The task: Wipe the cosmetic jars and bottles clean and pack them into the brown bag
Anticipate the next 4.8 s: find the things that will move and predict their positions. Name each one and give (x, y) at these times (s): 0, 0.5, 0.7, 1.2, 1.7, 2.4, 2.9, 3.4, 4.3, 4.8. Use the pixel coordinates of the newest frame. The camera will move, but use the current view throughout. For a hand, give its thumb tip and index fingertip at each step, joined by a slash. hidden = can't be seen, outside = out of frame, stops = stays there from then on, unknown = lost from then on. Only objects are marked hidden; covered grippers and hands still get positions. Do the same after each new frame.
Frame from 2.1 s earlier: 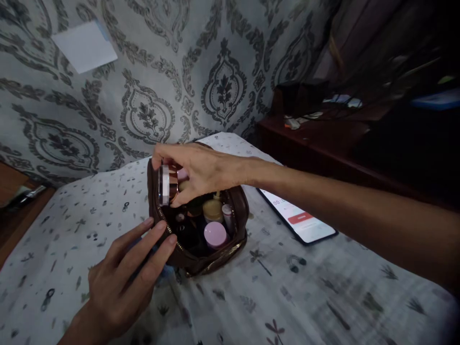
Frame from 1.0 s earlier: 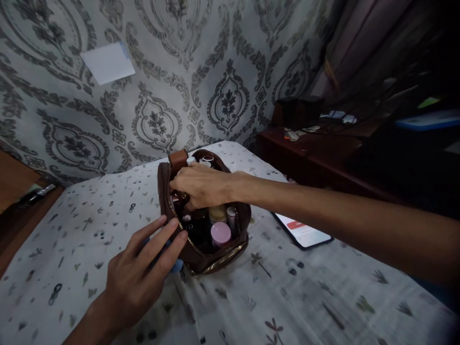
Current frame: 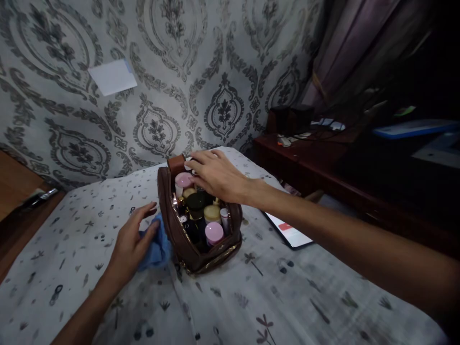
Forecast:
brown leather cosmetic bag: (199, 215) (199, 217) (199, 217) (198, 216) (192, 221) (189, 224) (192, 224) (198, 216) stops
blue cloth: (156, 246) (156, 246) (156, 246) (156, 267) (137, 303) (117, 312) (57, 309) (43, 310) stops
left hand: (157, 219)/(157, 204) (166, 218)/(165, 205) (167, 219)/(166, 206) (166, 220)/(166, 205) (162, 237)/(165, 223) (150, 265)/(156, 257) (110, 241)/(113, 230) (161, 160)/(172, 169) (176, 151)/(172, 147) (183, 153)/(183, 142)
right hand: (191, 176)/(186, 169) (194, 162)/(194, 160) (186, 168)/(188, 165) (193, 165)/(192, 162) (198, 242)/(205, 182) (209, 229)/(212, 199) (224, 222)/(224, 191) (190, 162)/(188, 158) (191, 162)/(188, 154) unknown

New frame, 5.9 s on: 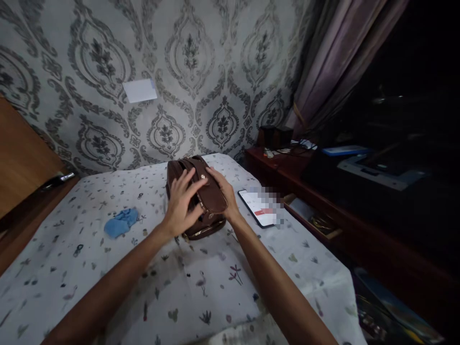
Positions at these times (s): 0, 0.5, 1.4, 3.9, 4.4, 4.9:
left hand: (201, 198)/(205, 178) (203, 206)/(209, 189) (200, 207)/(206, 192) (189, 149)/(186, 150) (187, 148)/(185, 148) (188, 144)/(186, 144)
right hand: (207, 186)/(204, 169) (210, 192)/(210, 171) (199, 196)/(208, 174) (186, 186)/(195, 159) stops

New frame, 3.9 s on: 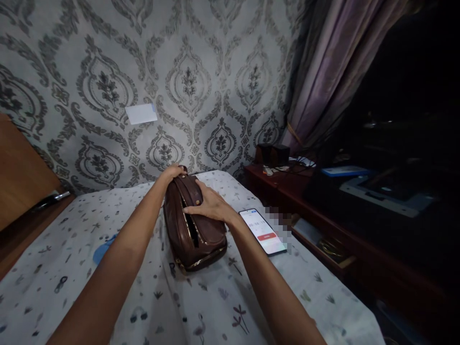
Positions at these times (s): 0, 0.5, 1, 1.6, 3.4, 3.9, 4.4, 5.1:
right hand: (183, 210)/(193, 179) (181, 211)/(191, 182) (183, 208)/(194, 181) (183, 209)/(192, 182) (187, 211)/(197, 188) (186, 213)/(195, 189) (187, 212)/(198, 188) (191, 219)/(191, 195)

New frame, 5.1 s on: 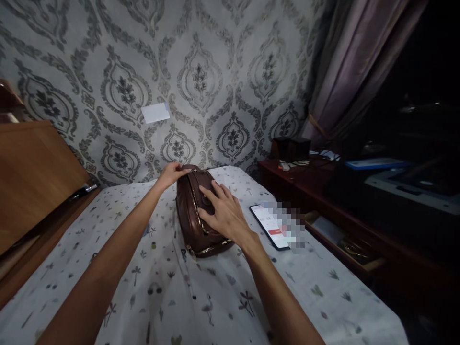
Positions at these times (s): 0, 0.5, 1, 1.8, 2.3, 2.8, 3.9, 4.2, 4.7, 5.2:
right hand: (200, 209)/(201, 188) (201, 211)/(200, 193) (201, 210)/(200, 193) (200, 209)/(199, 191) (200, 209)/(200, 192) (203, 214)/(207, 191) (204, 217)/(200, 202) (204, 217)/(197, 205) (204, 218)/(198, 205) (205, 216)/(208, 198)

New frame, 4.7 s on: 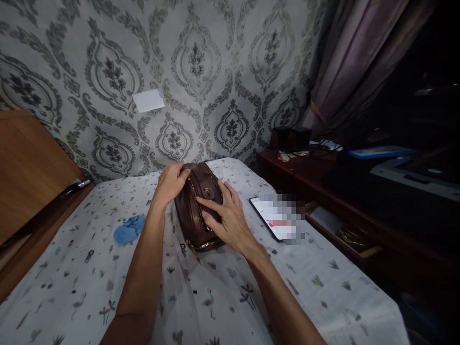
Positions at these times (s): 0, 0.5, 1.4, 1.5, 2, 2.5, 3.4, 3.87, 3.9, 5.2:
left hand: (187, 170)/(185, 178) (198, 176)/(202, 163) (211, 170)/(209, 177) (211, 170)/(209, 177) (212, 171)/(210, 177) (216, 173)/(212, 180) (186, 179)/(187, 181) (191, 175)/(192, 181) (192, 176)/(192, 182) (214, 177)/(211, 182)
right hand: (204, 212)/(197, 199) (205, 211)/(207, 191) (206, 210)/(211, 185) (207, 207)/(218, 180) (216, 203)/(225, 185) (204, 210)/(224, 186) (206, 213)/(210, 195) (204, 213)/(210, 195) (204, 213)/(210, 195) (216, 215)/(222, 200)

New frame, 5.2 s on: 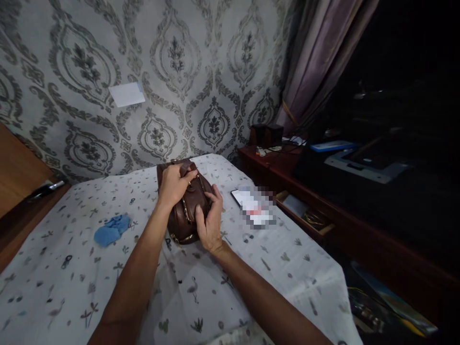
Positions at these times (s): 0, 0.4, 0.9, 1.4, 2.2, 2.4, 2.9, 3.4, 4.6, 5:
left hand: (195, 171)/(193, 176) (202, 178)/(199, 183) (203, 176)/(198, 182) (204, 199)/(203, 187) (202, 199)/(202, 187) (200, 210)/(204, 188) (188, 216)/(201, 188) (192, 213)/(200, 188) (201, 187)/(194, 181) (201, 184)/(203, 186)
right hand: (198, 206)/(204, 193) (195, 205)/(210, 186) (197, 206)/(217, 188) (201, 205)/(212, 186) (195, 210)/(211, 186) (195, 210)/(210, 185) (194, 212)/(210, 186) (193, 212)/(209, 184) (192, 213)/(213, 182) (191, 214)/(213, 183)

